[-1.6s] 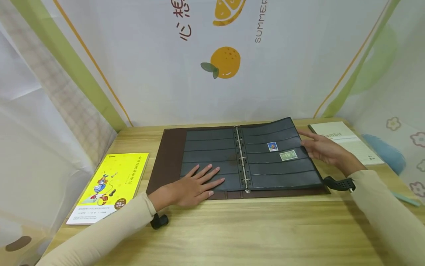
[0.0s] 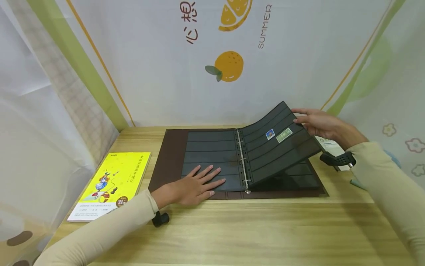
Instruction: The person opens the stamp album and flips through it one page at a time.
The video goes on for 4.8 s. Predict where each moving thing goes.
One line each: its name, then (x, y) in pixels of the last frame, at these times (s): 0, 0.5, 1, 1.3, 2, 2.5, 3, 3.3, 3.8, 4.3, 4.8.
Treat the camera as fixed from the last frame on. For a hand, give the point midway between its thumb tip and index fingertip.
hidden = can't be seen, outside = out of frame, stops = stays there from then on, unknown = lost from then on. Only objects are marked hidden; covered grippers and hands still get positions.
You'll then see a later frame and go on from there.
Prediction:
black album page with blue and green stamps: (276, 145) (273, 139) (266, 136) (263, 134) (262, 135) (258, 136) (258, 136) (257, 135) (255, 129) (253, 125) (248, 125)
right hand: (293, 113) (286, 102) (275, 96) (269, 95) (270, 98) (268, 100) (267, 99) (265, 99) (258, 98) (254, 98) (248, 99)

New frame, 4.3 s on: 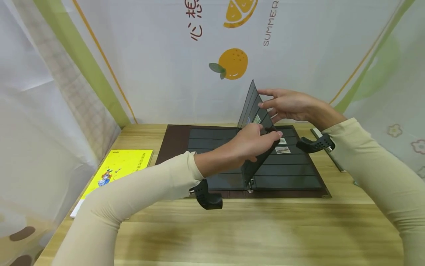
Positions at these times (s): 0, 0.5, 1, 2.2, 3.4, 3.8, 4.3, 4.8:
black album page with blue and green stamps: (258, 124) (253, 124) (249, 125) (231, 130) (219, 147) (216, 151) (214, 156) (214, 158)
left hand: (272, 130) (265, 127) (263, 128) (233, 132) (196, 143) (189, 153) (186, 165) (187, 169)
right hand: (259, 97) (253, 98) (250, 99) (264, 148) (271, 175) unknown

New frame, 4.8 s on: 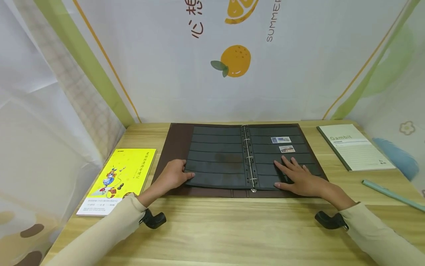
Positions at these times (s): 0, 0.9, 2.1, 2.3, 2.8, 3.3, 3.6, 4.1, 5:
black album page with two wide pale stamps: (282, 156) (282, 156) (282, 156) (282, 156) (282, 156) (283, 155) (284, 156) (286, 156) (287, 148)
left hand: (189, 168) (201, 165) (230, 185) (230, 184) unknown

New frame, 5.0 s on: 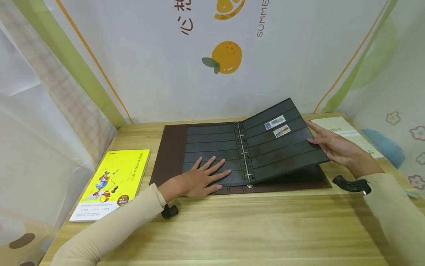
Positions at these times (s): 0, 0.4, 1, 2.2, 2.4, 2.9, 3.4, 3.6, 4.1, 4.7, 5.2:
black album page with two wide pale stamps: (281, 143) (281, 139) (280, 135) (263, 128) (263, 128) (261, 125) (256, 123) (252, 123) (236, 128) (222, 140) (212, 149)
right hand: (309, 128) (308, 122) (308, 118) (279, 104) (277, 103) (273, 101) (266, 99) (263, 100) (256, 119) (271, 146) (281, 154)

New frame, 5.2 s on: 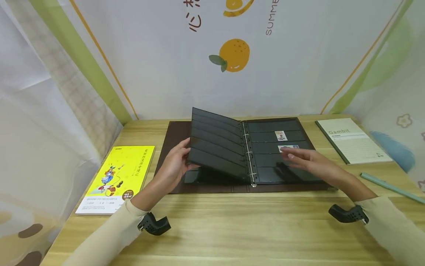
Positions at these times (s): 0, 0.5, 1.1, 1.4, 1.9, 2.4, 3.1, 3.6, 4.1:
left hand: (191, 142) (186, 157) (188, 164) (191, 162) (230, 170) (232, 174) unknown
right hand: (285, 154) (281, 169) (281, 171) unknown

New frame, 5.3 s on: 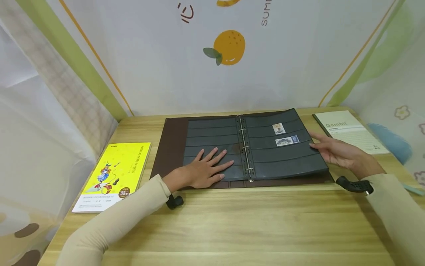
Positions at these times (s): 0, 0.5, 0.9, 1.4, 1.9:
black album page with a white-orange stamp and a wide blue stamp: (281, 146) (278, 139) (275, 134) (271, 125) (266, 124)

